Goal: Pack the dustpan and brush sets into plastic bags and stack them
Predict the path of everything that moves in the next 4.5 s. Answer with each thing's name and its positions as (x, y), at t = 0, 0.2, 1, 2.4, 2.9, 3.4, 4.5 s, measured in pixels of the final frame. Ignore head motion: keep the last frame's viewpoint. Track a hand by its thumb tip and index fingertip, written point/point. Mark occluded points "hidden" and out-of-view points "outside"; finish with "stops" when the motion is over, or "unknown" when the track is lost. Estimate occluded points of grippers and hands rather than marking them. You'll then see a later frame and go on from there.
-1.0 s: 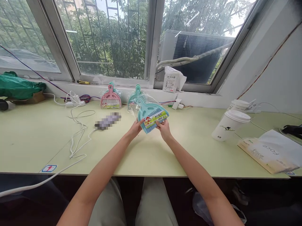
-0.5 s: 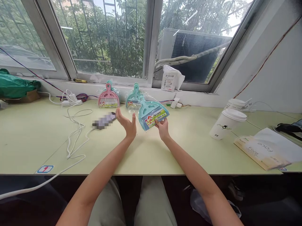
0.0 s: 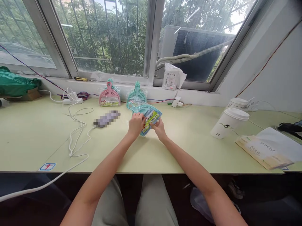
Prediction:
bagged teal dustpan and brush set: (147, 116) (147, 116) (150, 115) (154, 111) (153, 110) (145, 110) (149, 122)
left hand: (146, 117)/(144, 120) (144, 118)/(146, 116) (147, 123)/(153, 115) (149, 117)/(147, 113) (149, 118)/(149, 114) (141, 118)/(139, 113) (145, 124)/(144, 119)
right hand: (149, 122)/(153, 118) (149, 123)/(153, 118) (153, 120)/(155, 118) (158, 117)/(160, 115) (156, 118)/(158, 115) (157, 120)/(156, 119) (158, 123)/(161, 116)

